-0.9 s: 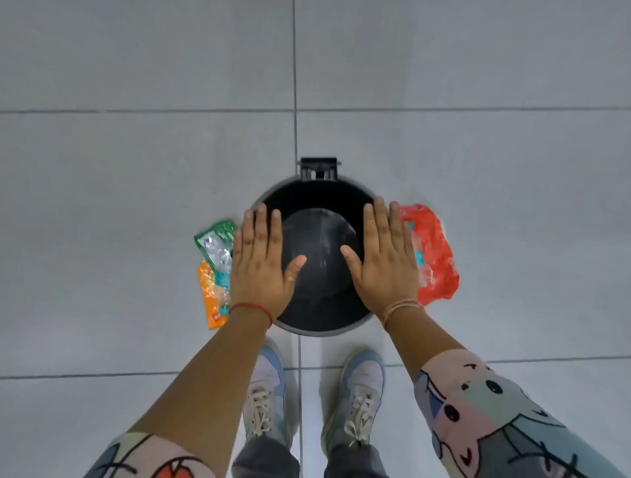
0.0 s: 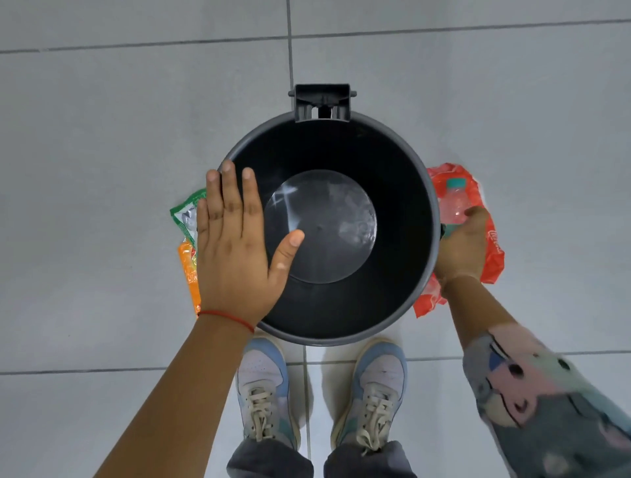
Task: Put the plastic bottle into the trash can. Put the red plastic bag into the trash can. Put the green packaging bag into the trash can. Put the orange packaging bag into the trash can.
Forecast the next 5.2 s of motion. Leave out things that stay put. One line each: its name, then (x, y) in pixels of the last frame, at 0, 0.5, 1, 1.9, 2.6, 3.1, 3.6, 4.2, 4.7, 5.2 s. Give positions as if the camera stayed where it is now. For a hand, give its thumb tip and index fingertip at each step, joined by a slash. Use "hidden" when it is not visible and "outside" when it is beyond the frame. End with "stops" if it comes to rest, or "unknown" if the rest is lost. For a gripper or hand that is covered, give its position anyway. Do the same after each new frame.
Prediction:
clear plastic bottle with teal label: (454, 222) (324, 215) (341, 235) (341, 235) hidden hidden hidden hidden hidden hidden
red Coca-Cola plastic bag: (473, 237) (473, 237) (473, 237) (528, 152) (306, 228) stops
clear plastic bottle with teal label: (199, 264) (199, 264) (199, 264) (199, 264) (199, 264) (210, 236) (233, 175) (327, 228) stops
green and silver packaging bag: (189, 217) (189, 217) (189, 217) (189, 217) (189, 217) (189, 217) (189, 217) (189, 217) (189, 217) (140, 196)
left hand: (296, 223)/(242, 169) (296, 215)/(247, 165) (297, 215)/(248, 166) (278, 211)/(238, 165) (266, 216)/(226, 162) (219, 250)/(190, 229) (279, 188)/(164, 115) (124, 202)/(62, 188) unknown
right hand: (442, 225)/(464, 211) (320, 231)/(335, 200) (473, 178)/(519, 157) (470, 208)/(509, 156) (360, 190)/(418, 140) (379, 204)/(436, 159) (392, 195)/(435, 158) (391, 196)/(429, 160) unknown

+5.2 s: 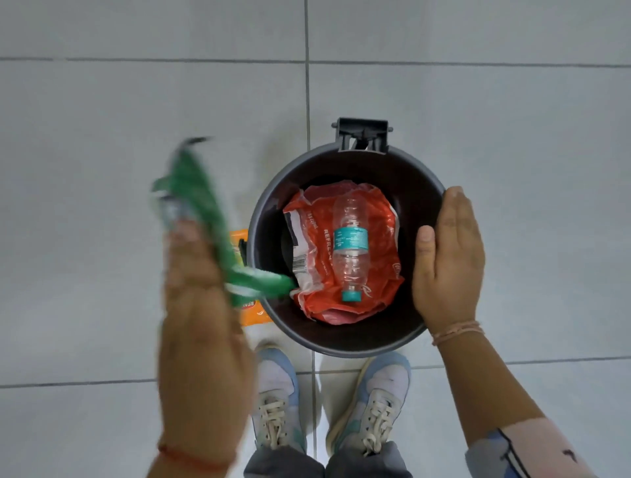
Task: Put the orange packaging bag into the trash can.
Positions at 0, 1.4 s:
green and silver packaging bag: (207, 227) (341, 241)
orange packaging bag: (248, 301) (215, 276)
left hand: (214, 305)/(180, 223) (234, 283)/(215, 258)

